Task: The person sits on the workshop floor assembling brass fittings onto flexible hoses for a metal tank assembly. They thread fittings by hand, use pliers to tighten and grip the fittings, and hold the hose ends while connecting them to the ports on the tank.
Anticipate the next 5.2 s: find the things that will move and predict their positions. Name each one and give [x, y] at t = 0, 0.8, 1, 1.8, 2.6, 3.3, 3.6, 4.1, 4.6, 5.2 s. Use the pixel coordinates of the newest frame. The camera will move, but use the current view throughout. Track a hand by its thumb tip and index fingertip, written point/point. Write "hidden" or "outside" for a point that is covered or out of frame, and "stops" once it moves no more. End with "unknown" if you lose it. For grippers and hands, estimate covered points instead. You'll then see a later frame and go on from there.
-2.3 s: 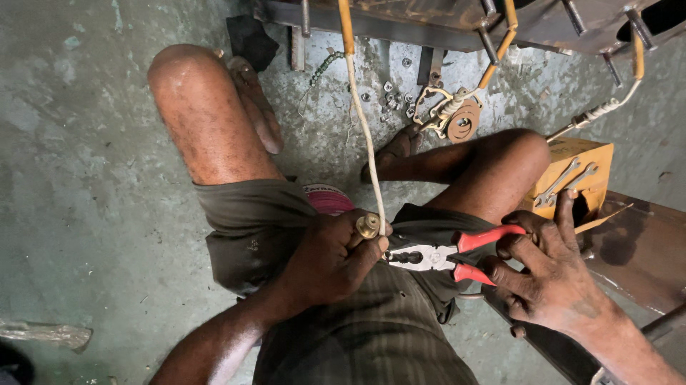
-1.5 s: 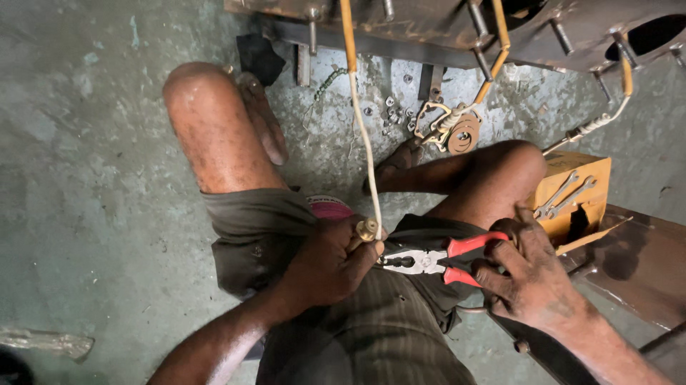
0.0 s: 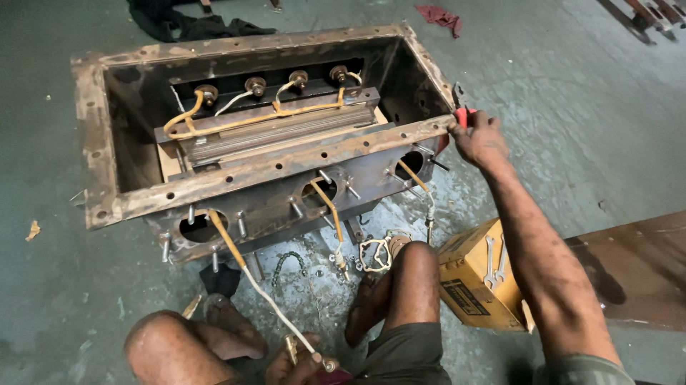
brass threaded stem fitting: [292, 349] [302, 334] [301, 330] [275, 308] [235, 335] [230, 339] [234, 335] [244, 331] stops
yellow and white flexible hose: [249, 274] [238, 256] [232, 258] [237, 258] [239, 270] [249, 269] [248, 268] [247, 269] [248, 265] [252, 261]
left hand: [321, 346]/[319, 328] [314, 306]/[323, 307] [314, 301]/[324, 303] [290, 302]/[278, 282] [240, 350]/[241, 315] [246, 347]/[241, 323] [248, 345]/[240, 310] [249, 351]/[246, 323] [272, 345]/[260, 319] [262, 345]/[262, 323]
right hand: [448, 116]/[471, 103] [340, 323]/[346, 300] [339, 312]/[342, 295] [303, 276]/[298, 253] [266, 324]/[260, 317] [264, 331]/[259, 320] [263, 324]/[258, 316] [259, 325]/[255, 318] [264, 321]/[260, 316] [258, 322]/[253, 319]

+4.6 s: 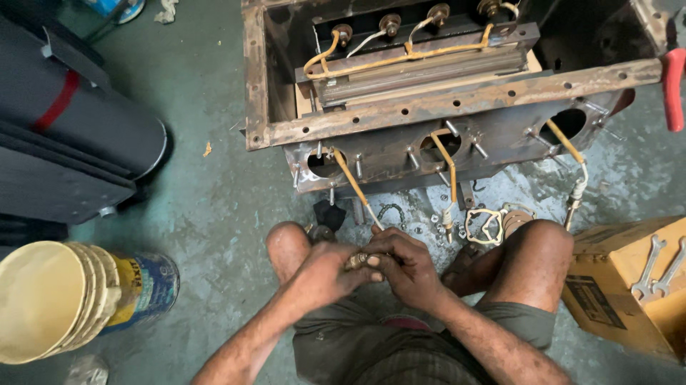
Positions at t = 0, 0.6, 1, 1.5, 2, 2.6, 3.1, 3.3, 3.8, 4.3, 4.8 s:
brass threaded stem fitting: [356, 261] [358, 261] [361, 264] [371, 253] [369, 254] [367, 254] [365, 255] [371, 250] [370, 254] [355, 258] [360, 253]
left hand: [377, 281]/[369, 256] [367, 278]/[369, 260] [375, 286]/[376, 252] [384, 272]/[383, 253] [380, 268]/[377, 247] [389, 267]/[369, 242] [391, 264]/[366, 237] [379, 265]/[385, 244] [369, 256]/[382, 254] [376, 262]/[363, 246] [367, 264]/[373, 252]

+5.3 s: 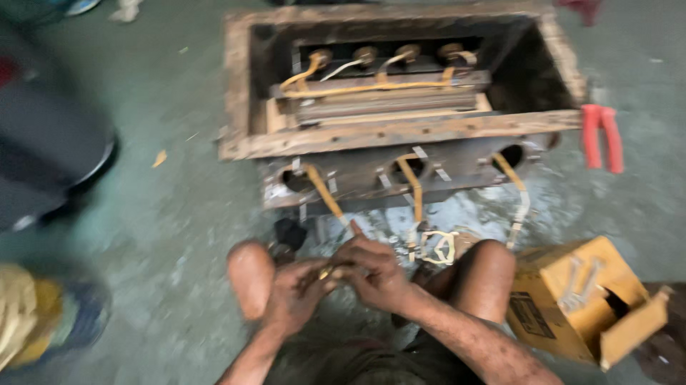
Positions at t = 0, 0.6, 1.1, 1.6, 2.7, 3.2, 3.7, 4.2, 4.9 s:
red-handled pliers: [599, 122] [606, 118] [462, 328] [425, 327] [406, 332] [407, 317] [401, 317] [394, 309] [387, 311]
brass threaded stem fitting: [324, 275] [370, 319] [380, 316] [375, 317] [362, 328] hidden hidden hidden hidden
left hand: [331, 283]/[333, 269] [383, 332]/[384, 322] [394, 328]/[404, 311] [387, 334]/[400, 310] [383, 339]/[375, 316] [376, 365]/[369, 344] [379, 350]/[374, 338] [370, 331]/[357, 317] [362, 318]/[358, 301]
right hand: [338, 271]/[332, 263] [574, 151]/[603, 145] [466, 353]/[464, 334] [452, 351]/[458, 346] [445, 361]/[417, 304] [457, 327]/[413, 285] [452, 321]/[397, 286] [437, 321]/[392, 279] [418, 325]/[397, 282]

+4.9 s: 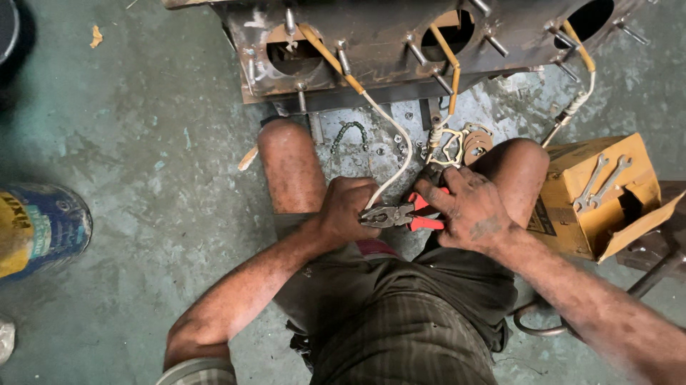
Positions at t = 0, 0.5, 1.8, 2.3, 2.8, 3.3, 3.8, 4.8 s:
red-handled pliers: [409, 215] [406, 222] outside stops
brass threaded stem fitting: hidden hidden [435, 207] [446, 220] [454, 233] [455, 251] [431, 249] [428, 243]
yellow and white flexible hose: [367, 97] [360, 102] [370, 90] [361, 106] [344, 113] [351, 116] [339, 114] [342, 117]
left hand: [378, 223]/[374, 205] [388, 223]/[388, 205] [454, 234]/[433, 159] [422, 215]/[424, 162] [417, 206]/[412, 161] [433, 233]/[440, 216] [419, 258]/[417, 220] [406, 244]/[415, 199]
right hand: [439, 227]/[421, 183] [441, 243]/[424, 192] [479, 175]/[475, 145] [444, 233]/[434, 197] [471, 223]/[430, 202] [474, 237]/[431, 256] [436, 247]/[434, 227] [437, 239]/[406, 241]

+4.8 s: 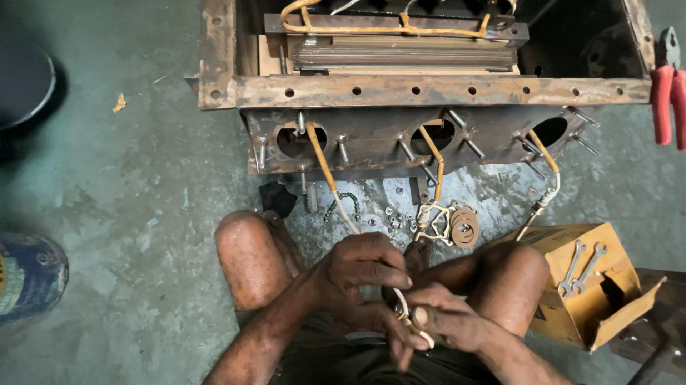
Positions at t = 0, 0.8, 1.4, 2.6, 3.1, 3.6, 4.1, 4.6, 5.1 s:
brass threaded stem fitting: [415, 327] [409, 318] [407, 319] [394, 295] [373, 262] [377, 245] [369, 235] [362, 234] [371, 254]
yellow and white flexible hose: [338, 200] [332, 198] [328, 196] [324, 186] [321, 178] [317, 169] [318, 160] [313, 148] [310, 148]
left hand: [392, 329]/[402, 284] [379, 325]/[387, 276] [375, 315]/[379, 267] [358, 285]/[356, 249] [351, 273]/[354, 229] [344, 256]/[349, 220] [344, 241]/[348, 212] [338, 235]/[341, 200] [334, 240]/[331, 202]
right hand: [424, 323]/[393, 323] [412, 303]/[391, 318] [409, 293]/[385, 306] [391, 272]/[371, 285] [374, 272]/[367, 258] [363, 254]/[362, 235] [366, 244]/[368, 223] [363, 243]/[361, 231] [363, 242]/[351, 247]

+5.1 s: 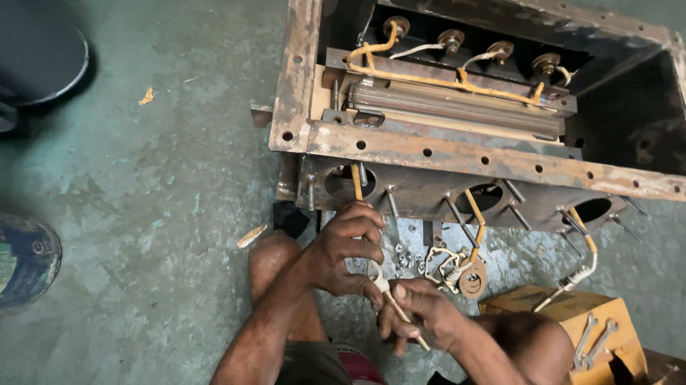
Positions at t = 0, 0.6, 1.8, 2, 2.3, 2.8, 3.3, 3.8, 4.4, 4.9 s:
brass threaded stem fitting: [404, 318] [400, 314] [385, 273] [376, 311] [323, 330] [336, 322] [337, 317] [333, 321] [346, 320] [350, 324]
yellow and white flexible hose: [359, 197] [358, 189] [362, 224] [349, 224] [357, 230] [349, 232] [346, 229] [346, 231] [351, 235] [359, 244]
left hand: [376, 304]/[377, 261] [370, 291]/[377, 252] [364, 253]/[353, 209] [345, 246]/[339, 224] [346, 243]/[354, 260] [329, 251]/[344, 256] [331, 254]/[341, 254] [337, 254]/[342, 248] [348, 266]/[345, 253] [338, 292]/[308, 266]
right hand: [398, 303]/[383, 304] [391, 299]/[377, 298] [372, 278]/[378, 251] [374, 280]/[368, 254] [374, 329]/[370, 285] [390, 379]/[393, 343] outside/[422, 367] outside/[413, 359] outside/[438, 383] outside

